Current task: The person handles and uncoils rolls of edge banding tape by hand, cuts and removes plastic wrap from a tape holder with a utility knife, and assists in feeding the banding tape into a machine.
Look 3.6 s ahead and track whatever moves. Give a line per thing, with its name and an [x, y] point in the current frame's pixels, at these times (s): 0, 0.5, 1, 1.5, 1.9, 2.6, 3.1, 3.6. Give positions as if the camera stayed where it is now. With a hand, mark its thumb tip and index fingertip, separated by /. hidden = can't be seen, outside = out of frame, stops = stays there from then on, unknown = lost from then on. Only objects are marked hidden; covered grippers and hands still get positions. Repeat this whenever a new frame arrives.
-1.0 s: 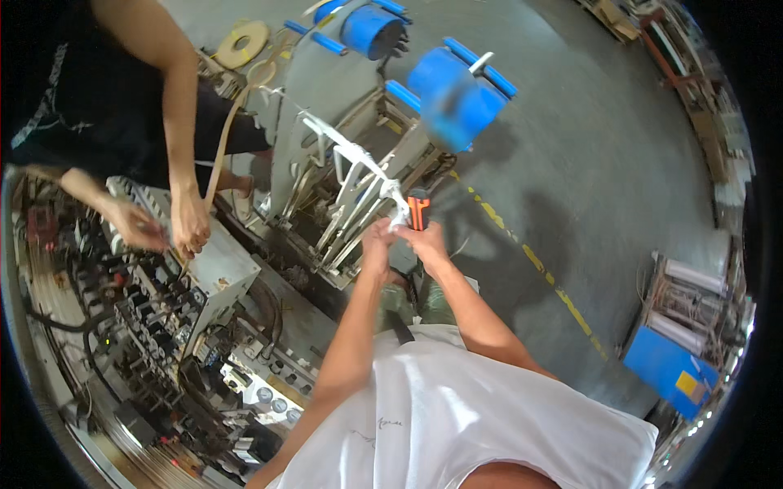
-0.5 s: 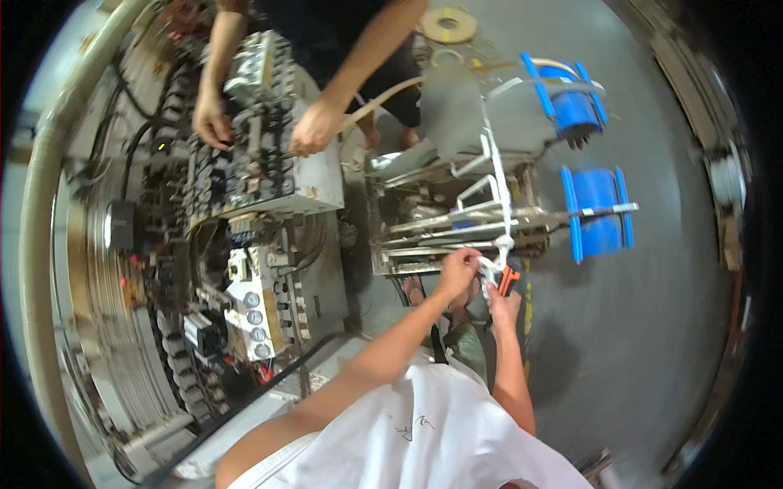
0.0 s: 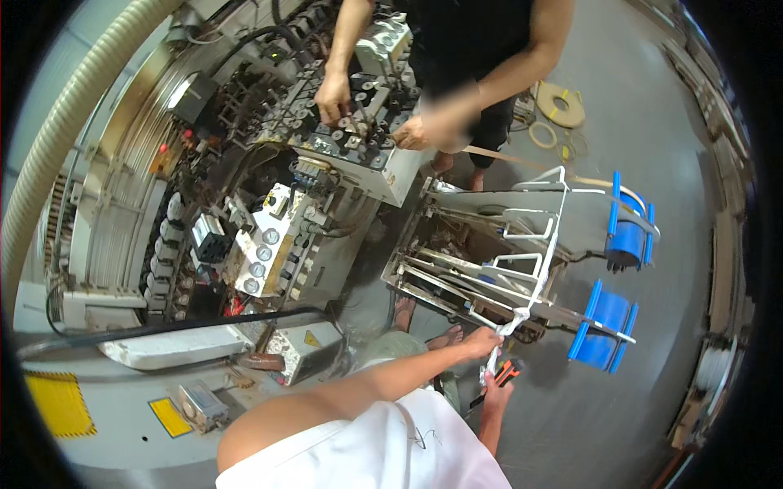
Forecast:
orange and black utility knife: [504, 374] [536, 386] [442, 309] [367, 281] [349, 326] [415, 440] [435, 466] [442, 471]
left hand: [504, 338]/[499, 348] [498, 337]/[491, 346] [455, 322]/[460, 326] [377, 270]/[381, 277] [360, 330]/[357, 338] [413, 430]/[414, 431] [437, 450]/[437, 452] [439, 455]/[441, 456]
right hand: [487, 373]/[489, 378] [526, 386]/[522, 396] [439, 332]/[452, 315] [466, 305]/[474, 292] [513, 278]/[514, 275] outside unknown

